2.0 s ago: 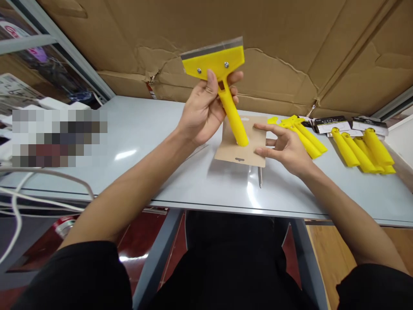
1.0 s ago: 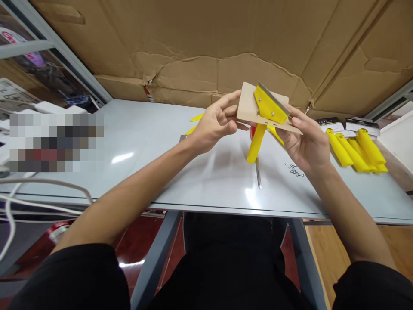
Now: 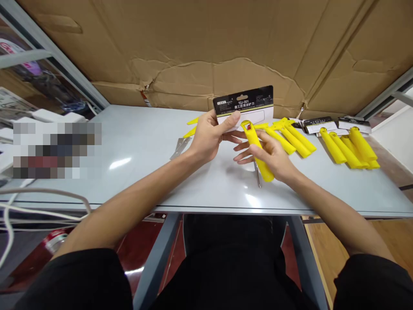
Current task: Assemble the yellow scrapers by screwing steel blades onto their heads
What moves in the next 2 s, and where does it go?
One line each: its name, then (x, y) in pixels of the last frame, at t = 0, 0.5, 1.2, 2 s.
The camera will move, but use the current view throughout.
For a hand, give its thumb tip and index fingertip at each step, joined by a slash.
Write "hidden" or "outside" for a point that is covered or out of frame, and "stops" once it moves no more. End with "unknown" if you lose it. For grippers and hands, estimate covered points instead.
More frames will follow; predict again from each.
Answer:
assembled yellow scraper with steel blade: (254, 142) (258, 135) (339, 142) (331, 123)
folding cardboard packaging card: (244, 108) (243, 116) (336, 124) (322, 107)
left hand: (247, 113)/(238, 118) (241, 116)/(236, 125) (228, 119)/(230, 125) (195, 132)/(193, 132)
right hand: (248, 146)/(244, 134) (256, 143)/(248, 119) (334, 135)/(339, 126) (257, 162)/(255, 153)

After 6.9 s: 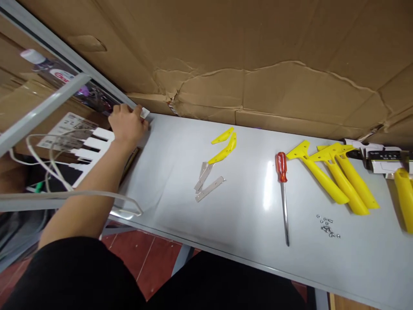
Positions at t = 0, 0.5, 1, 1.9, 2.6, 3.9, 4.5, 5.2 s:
small white and red box: (141, 113) (143, 116) (144, 122) stops
yellow T-shaped scraper handle: (318, 173) (318, 173) (318, 173) hidden (271, 202) (267, 229) (268, 206) (261, 218)
steel scraper blade: (210, 189) (210, 189) (210, 189) hidden hidden (273, 190) (263, 169) (260, 180)

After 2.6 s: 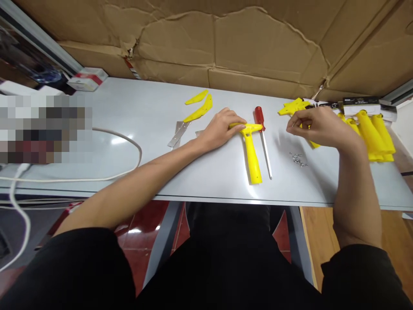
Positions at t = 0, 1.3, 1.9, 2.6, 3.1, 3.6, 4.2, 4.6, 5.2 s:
yellow T-shaped scraper handle: (250, 151) (249, 152) (248, 151) (244, 167) (234, 178) (222, 149) (226, 136) stops
steel scraper blade: hidden (250, 126) (240, 123) (239, 137) (242, 143) (253, 129) (255, 125) (254, 125) (248, 132)
left hand: (243, 126)/(246, 126) (244, 131)/(239, 123) (233, 124)/(230, 119) (236, 141)/(236, 131) (239, 148)/(241, 128) (249, 143)/(246, 145) (249, 131)/(241, 138) (255, 134)/(244, 137) (260, 131)/(242, 135)
right hand: (285, 128)/(285, 128) (269, 128)/(270, 123) (255, 130)/(251, 120) (249, 142)/(245, 136) (247, 151)/(248, 150) (247, 138)/(252, 142) (251, 130)/(249, 132) (253, 130)/(250, 135) (248, 140)/(244, 139)

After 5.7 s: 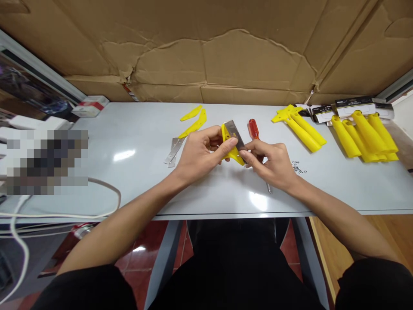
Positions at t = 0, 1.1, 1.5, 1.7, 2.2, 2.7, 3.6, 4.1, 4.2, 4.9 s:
yellow T-shaped scraper handle: (215, 152) (219, 161) (213, 165) (214, 167) (219, 161) (218, 158) (211, 158) (212, 155) (212, 157) (212, 159)
steel scraper blade: (236, 139) (246, 152) (242, 157) (245, 158) (254, 147) (247, 138) (236, 144) (235, 141) (235, 142) (238, 147)
left hand: (247, 141)/(231, 149) (243, 159)/(240, 162) (245, 159)/(236, 163) (247, 160)/(235, 167) (247, 155)/(237, 163) (246, 138)/(235, 157) (245, 147)/(235, 154) (241, 145)/(232, 155) (239, 147)/(233, 154) (245, 150)/(234, 155)
right hand: (236, 158)/(241, 157) (246, 149)/(242, 134) (239, 154)/(241, 149) (236, 155)/(248, 158) (250, 145)/(252, 148) (250, 149)/(247, 143) (239, 160)/(237, 156) (233, 163)/(239, 164) (234, 161)/(238, 163) (242, 155)/(243, 152)

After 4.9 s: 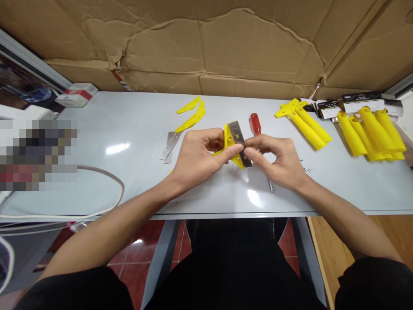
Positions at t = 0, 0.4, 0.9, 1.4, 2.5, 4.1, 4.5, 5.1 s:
yellow T-shaped scraper handle: (212, 156) (209, 145) (202, 145) (174, 126) (212, 149) (220, 153) (221, 156) (216, 160)
steel scraper blade: (240, 143) (239, 115) (227, 108) (184, 76) (237, 131) (250, 138) stops
yellow plastic clamp plate: (188, 124) (191, 124) (194, 124) (196, 124) (246, 142) (243, 140) stops
left hand: (249, 146)/(236, 151) (252, 112)/(236, 123) (235, 99)/(219, 113) (195, 67)/(186, 94) (256, 145)/(240, 146) (256, 152)/(242, 154) (257, 156)/(241, 152) (254, 156)/(241, 150)
right hand: (245, 151)/(245, 148) (297, 144)/(297, 142) (297, 141)/(293, 141) (205, 122)/(204, 126) (240, 147)/(245, 136) (239, 149)/(245, 140) (241, 151)/(245, 139) (241, 142)/(244, 142)

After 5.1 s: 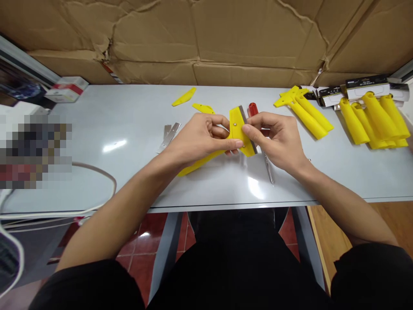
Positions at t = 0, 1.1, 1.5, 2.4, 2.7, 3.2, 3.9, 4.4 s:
yellow T-shaped scraper handle: (214, 152) (216, 139) (211, 128) (207, 138) (203, 135) (202, 137) (205, 137) (206, 136)
steel scraper blade: (248, 128) (245, 121) (240, 114) (254, 151) (249, 147) (247, 147) (251, 148) (252, 148)
yellow plastic clamp plate: (241, 131) (239, 125) (233, 115) (247, 152) (244, 148) (243, 147) (246, 147) (247, 147)
left hand: (252, 146)/(238, 140) (253, 140)/(233, 145) (236, 127)/(218, 138) (240, 151)/(231, 157) (237, 152)/(230, 153) (238, 153)/(234, 151) (240, 157)/(238, 152) (239, 154)/(232, 154)
right hand: (238, 131)/(242, 132) (245, 149)/(241, 130) (297, 86)/(291, 91) (275, 131)/(277, 130) (240, 136)/(245, 134) (236, 137)/(244, 138) (240, 139)/(243, 127) (240, 136)/(249, 121)

